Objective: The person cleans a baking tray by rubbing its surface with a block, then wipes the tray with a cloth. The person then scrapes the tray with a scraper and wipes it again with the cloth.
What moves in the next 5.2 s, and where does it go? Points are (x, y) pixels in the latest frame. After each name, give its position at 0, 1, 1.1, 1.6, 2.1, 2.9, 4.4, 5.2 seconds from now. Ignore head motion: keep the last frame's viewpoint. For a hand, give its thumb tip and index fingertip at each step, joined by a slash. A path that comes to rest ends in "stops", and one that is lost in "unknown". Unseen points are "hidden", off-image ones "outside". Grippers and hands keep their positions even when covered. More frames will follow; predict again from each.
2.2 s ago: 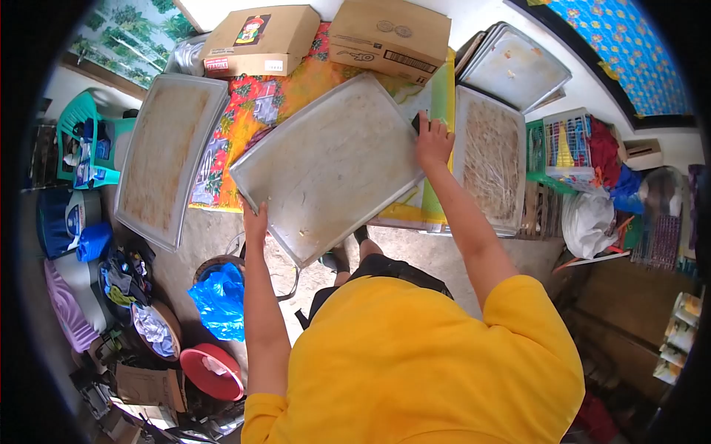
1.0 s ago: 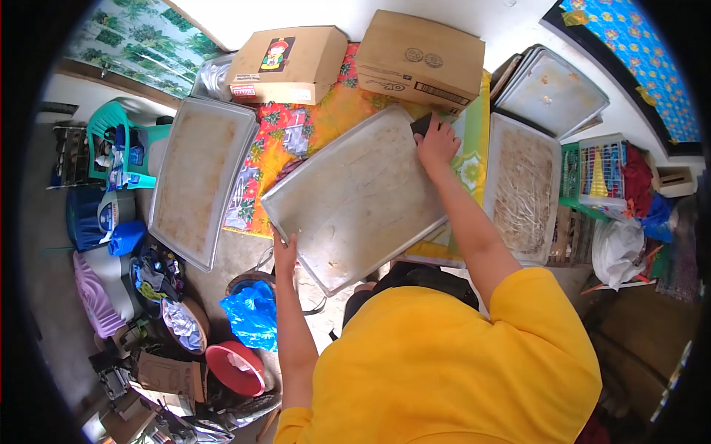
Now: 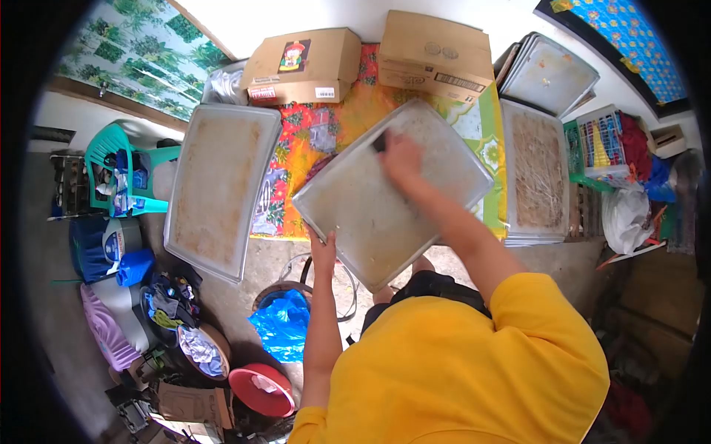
black flat scraper: (382, 142) (368, 192) (418, 144) (432, 108) (374, 143) (346, 150) (312, 163) (350, 161)
left hand: (331, 233)/(302, 220) (332, 233)/(305, 221) (332, 233)/(304, 221) (328, 233)/(300, 218) (328, 233)/(302, 217) (329, 231)/(302, 216) (327, 230)/(299, 215) (342, 242)/(329, 221)
right hand: (382, 157)/(391, 132) (370, 207)/(373, 178) (414, 157)/(431, 132) (428, 120)/(445, 97) (382, 152)/(393, 124) (350, 165)/(344, 137) (317, 182)/(307, 157) (354, 173)/(355, 146)

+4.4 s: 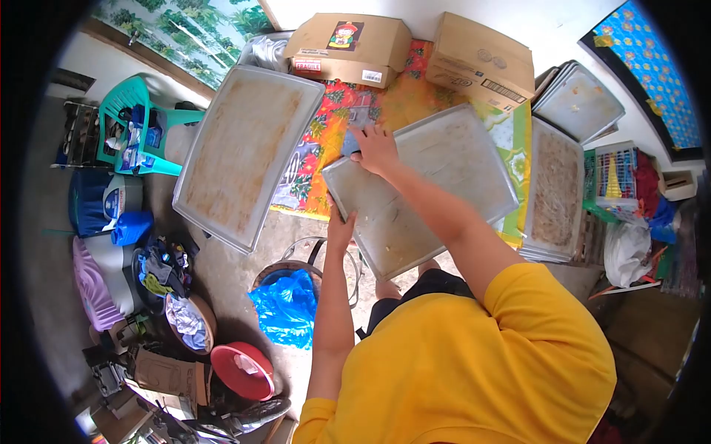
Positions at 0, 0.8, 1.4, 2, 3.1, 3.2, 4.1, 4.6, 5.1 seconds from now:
black flat scraper: (351, 142) (390, 146) (376, 154) (387, 166) (428, 199) (385, 225) (489, 172) (437, 188) (497, 150)
left hand: (352, 213)/(325, 193) (367, 226)/(356, 204) (364, 231)/(363, 217) (358, 231)/(375, 235) (356, 220)/(375, 231) (358, 221)/(376, 230) (367, 209)/(346, 201) stops
right hand: (353, 162)/(347, 134) (391, 159)/(397, 132) (374, 172)/(377, 143) (387, 187)/(386, 158) (416, 214)/(436, 190) (384, 239)/(397, 211) (475, 185)/(497, 163) (435, 204)/(448, 177) (486, 163)/(506, 143)

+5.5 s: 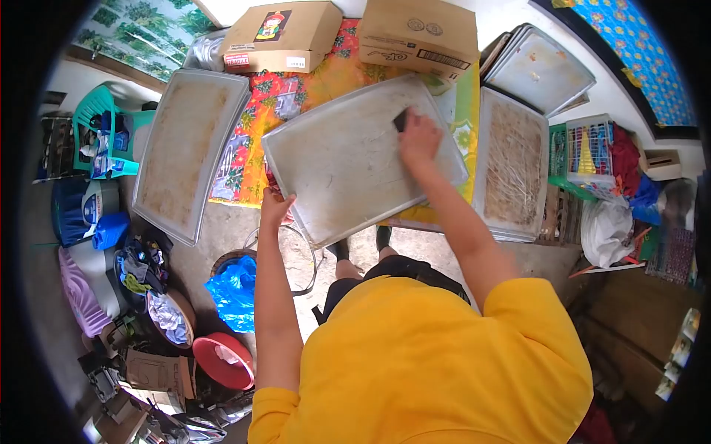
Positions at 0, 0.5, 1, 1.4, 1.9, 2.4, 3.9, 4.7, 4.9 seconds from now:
black flat scraper: (402, 121) (353, 155) (348, 125) (353, 106) (338, 113) (445, 119) (405, 156) (431, 153) (424, 157)
right hand: (398, 132)/(412, 106) (365, 164)/(376, 131) (350, 142)/(362, 112) (350, 120)/(366, 92) (336, 127)/(349, 100) (434, 127)/(455, 107) (397, 166)/(423, 138) (429, 169)/(449, 135) (418, 174)/(440, 141)

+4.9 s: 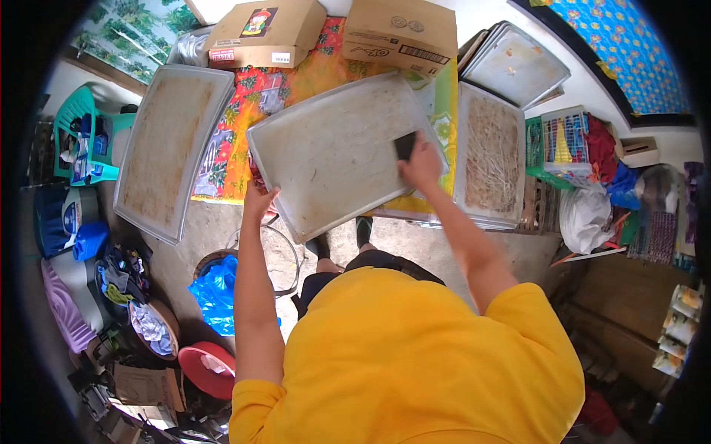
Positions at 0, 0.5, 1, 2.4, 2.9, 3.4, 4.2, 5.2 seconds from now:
black flat scraper: (407, 148) (346, 179) (319, 192) (366, 180) (336, 194) (303, 206) (316, 179) (358, 98)
left hand: (278, 188)/(260, 182) (280, 189)/(263, 186) (279, 189)/(262, 185) (279, 188)/(262, 184) (279, 188)/(260, 184) (260, 174)/(265, 182) (264, 177)/(264, 183) (275, 187)/(261, 185)
right hand: (401, 164)/(422, 131) (349, 199)/(359, 160) (325, 211)/(334, 171) (357, 195)/(382, 161) (328, 210)/(354, 175) (301, 224)/(319, 186) (311, 196)/(333, 158) (356, 114)/(371, 86)

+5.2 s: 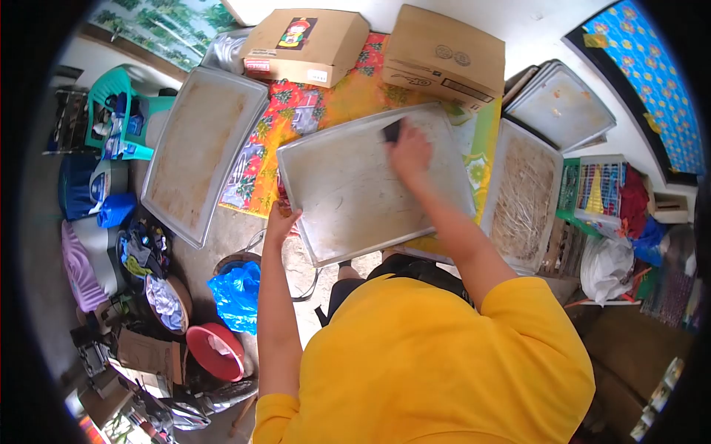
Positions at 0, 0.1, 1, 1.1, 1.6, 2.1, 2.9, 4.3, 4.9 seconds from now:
black flat scraper: (393, 131) (415, 121) (322, 132) (334, 123) (297, 192) (308, 180) (309, 142) (298, 196) (341, 218)
left hand: (301, 210)/(287, 204) (300, 210)/(287, 205) (293, 221)/(289, 222) (292, 237)/(296, 239) (288, 247)/(314, 248) (283, 250)/(314, 249) (286, 247)/(315, 248) (306, 273)/(312, 245) (300, 274)/(306, 248)
right hand: (390, 147)/(408, 119) (407, 132)/(433, 110) (325, 148)/(324, 116) (332, 136)/(340, 104) (304, 201)/(306, 169) (306, 197)/(317, 166) (297, 164)/(312, 135) (299, 211)/(309, 180) (334, 232)/(357, 205)

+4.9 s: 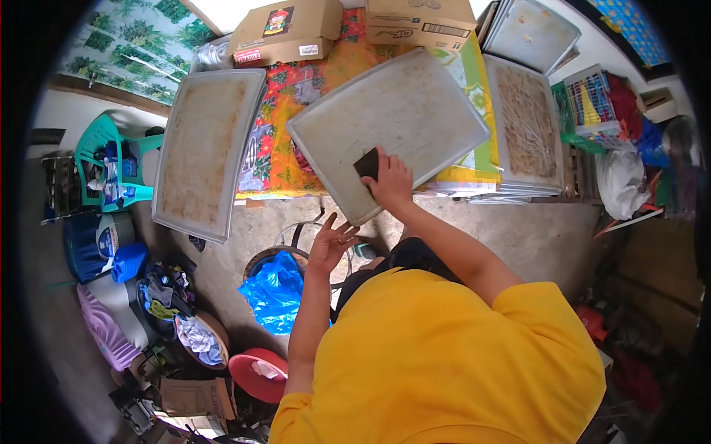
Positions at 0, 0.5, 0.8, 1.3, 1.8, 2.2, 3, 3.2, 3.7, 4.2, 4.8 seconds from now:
black flat scraper: (368, 165) (365, 180) (376, 181) (353, 188) (372, 93) (356, 73) stops
dark red cloth: (301, 159) (301, 159) (301, 159) (301, 159) (301, 159) (300, 160) (328, 109) (378, 113) (457, 125) (332, 195) (453, 126)
left hand: (339, 234)/(338, 212) (336, 234)/(336, 212) (337, 232)/(337, 211) (337, 233)/(337, 211) (314, 187)/(303, 177) (303, 167)/(297, 165) (338, 117)/(336, 115) (385, 140)/(381, 130) (338, 200)/(327, 200) (294, 206)/(308, 205) (350, 198)/(315, 182)
right hand: (364, 181)/(380, 146) (360, 194)/(379, 161) (369, 192)/(395, 164) (349, 201)/(371, 167) (381, 97)/(393, 81) (365, 75)/(372, 61) (350, 102)/(324, 126) (380, 96)/(365, 104) (449, 133)/(474, 106) (337, 218)/(335, 178) (443, 130)/(449, 109)

